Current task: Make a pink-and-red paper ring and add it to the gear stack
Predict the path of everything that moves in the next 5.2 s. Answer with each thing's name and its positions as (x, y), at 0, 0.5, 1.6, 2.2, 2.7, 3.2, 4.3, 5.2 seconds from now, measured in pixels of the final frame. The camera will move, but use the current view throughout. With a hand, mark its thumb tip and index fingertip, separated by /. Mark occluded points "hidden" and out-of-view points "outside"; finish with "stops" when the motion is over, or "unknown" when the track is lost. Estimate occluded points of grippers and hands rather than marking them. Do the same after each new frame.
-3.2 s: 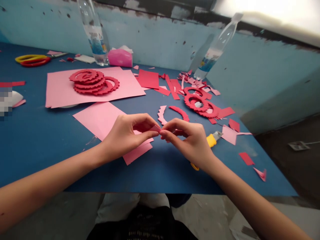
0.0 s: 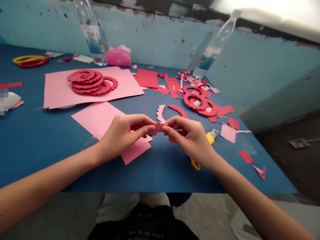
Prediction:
left hand: (156, 129)/(158, 130) (155, 136)/(161, 122) (157, 130)/(153, 122) (157, 133)/(150, 127) (158, 131)/(151, 125) (158, 132)/(154, 125) (156, 128)/(155, 127) (153, 123)/(155, 120)
right hand: (160, 128)/(163, 132) (165, 124)/(166, 129) (160, 128)/(163, 132) (157, 134)/(159, 137) (158, 130)/(164, 126) (159, 129)/(162, 133) (159, 130)/(162, 133) (162, 127)/(163, 131)

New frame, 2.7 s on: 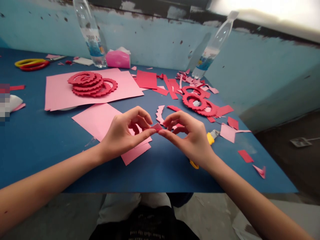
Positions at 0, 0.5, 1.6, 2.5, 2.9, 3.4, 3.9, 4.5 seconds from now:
left hand: (157, 132)/(150, 126) (157, 132)/(153, 126) (156, 128)/(155, 128) (153, 123)/(155, 121) (155, 126)/(156, 125) (157, 128)/(155, 127) (156, 129)/(153, 132) (157, 129)/(154, 132)
right hand: (157, 131)/(164, 127) (158, 130)/(161, 134) stops

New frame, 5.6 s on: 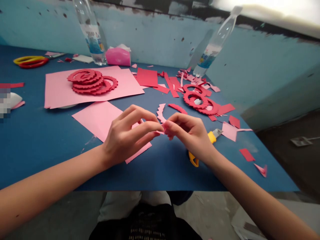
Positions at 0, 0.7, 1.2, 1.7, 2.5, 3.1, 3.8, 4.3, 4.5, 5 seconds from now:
small folded pink paper piece: (164, 129) (163, 129) (162, 129) (161, 131) (157, 120) (158, 123) (160, 125) (158, 126) (157, 129) (157, 132)
left hand: (159, 129)/(160, 131) (158, 129)/(158, 132) (160, 132)/(157, 132) (163, 135)/(156, 129) (159, 124)/(151, 124) (157, 125)/(152, 125) (157, 128)/(155, 127) (157, 129)/(155, 130) (155, 130)/(154, 132) (155, 133)/(155, 135)
right hand: (164, 122)/(166, 131) (165, 122)/(166, 130) (163, 124)/(166, 132) (159, 128)/(163, 134) (167, 126)/(163, 126) (167, 125)/(164, 130) (162, 126)/(167, 127) (160, 129)/(161, 127) stops

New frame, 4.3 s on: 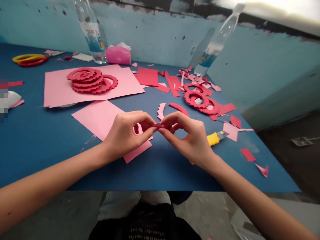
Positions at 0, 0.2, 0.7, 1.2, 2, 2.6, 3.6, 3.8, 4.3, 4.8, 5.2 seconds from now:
small folded pink paper piece: (158, 126) (157, 128) (157, 131) (156, 125) (159, 125) (158, 126) (159, 127) (159, 127) (160, 129) (163, 129) (166, 132)
left hand: (157, 128)/(155, 130) (155, 130)/(155, 132) (155, 133)/(155, 134) (154, 125)/(153, 128) (158, 130)/(161, 125) (157, 131)/(159, 124) (158, 130)/(159, 128) (158, 130)/(157, 128) (155, 129)/(157, 129) (158, 132)/(159, 135) (163, 137)/(164, 141)
right hand: (160, 128)/(162, 126) (160, 129)/(161, 131) (161, 131)/(162, 134) (161, 129)/(160, 129) (161, 126)/(165, 125) (166, 126)/(160, 127) (168, 125)/(164, 127) (169, 124)/(165, 126) (168, 126)/(167, 128) (165, 130)/(166, 132) (169, 131)/(169, 134)

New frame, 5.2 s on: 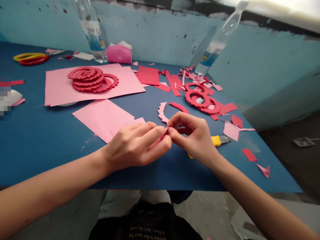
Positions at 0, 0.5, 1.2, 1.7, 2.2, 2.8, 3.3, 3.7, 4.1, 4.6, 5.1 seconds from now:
small folded pink paper piece: (166, 131) (166, 129) (162, 128) (163, 126) (162, 128) (164, 125) (164, 125) (164, 125) (164, 129) (165, 131) (164, 135)
left hand: (164, 136)/(165, 140) (160, 130)/(160, 132) (160, 128)/(161, 126) (162, 131)/(162, 127) (162, 132)/(161, 128) (161, 129)/(160, 125) (160, 127)/(163, 125) (160, 129)/(162, 125) (161, 129)/(160, 122) (163, 132)/(161, 123) (163, 134)/(160, 126)
right hand: (170, 130)/(170, 133) (169, 126)/(167, 129) (159, 133)/(164, 127) (163, 128)/(165, 126) (163, 128)/(165, 129) (166, 124)/(168, 126) (166, 124)/(169, 126) (166, 124)/(169, 127) (167, 124)/(168, 130) (157, 136)/(161, 144) (164, 129)/(164, 140)

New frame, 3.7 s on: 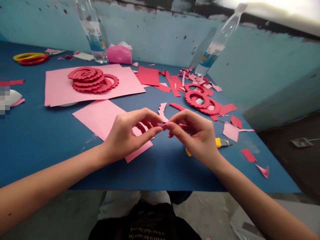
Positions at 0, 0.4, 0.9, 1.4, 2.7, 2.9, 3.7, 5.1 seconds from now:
small folded pink paper piece: (165, 126) (165, 129) (166, 131) (164, 135) (180, 110) (173, 116) hidden hidden
small pink paper rectangle: (140, 131) (140, 131) (140, 131) (140, 131) (140, 131) (142, 128) (149, 131) (163, 123)
left hand: (160, 129)/(162, 126) (162, 130)/(161, 122) (163, 132)/(162, 124) (164, 134)/(160, 127) (145, 133)/(142, 112) (144, 132)/(144, 113) (148, 119)/(148, 117) (156, 125)/(155, 118)
right hand: (167, 125)/(170, 128) (168, 125)/(168, 131) (158, 137)/(162, 145) (164, 129)/(165, 141) (183, 109)/(184, 116) (182, 112)/(181, 110) (162, 135)/(163, 126) (169, 124)/(171, 125)

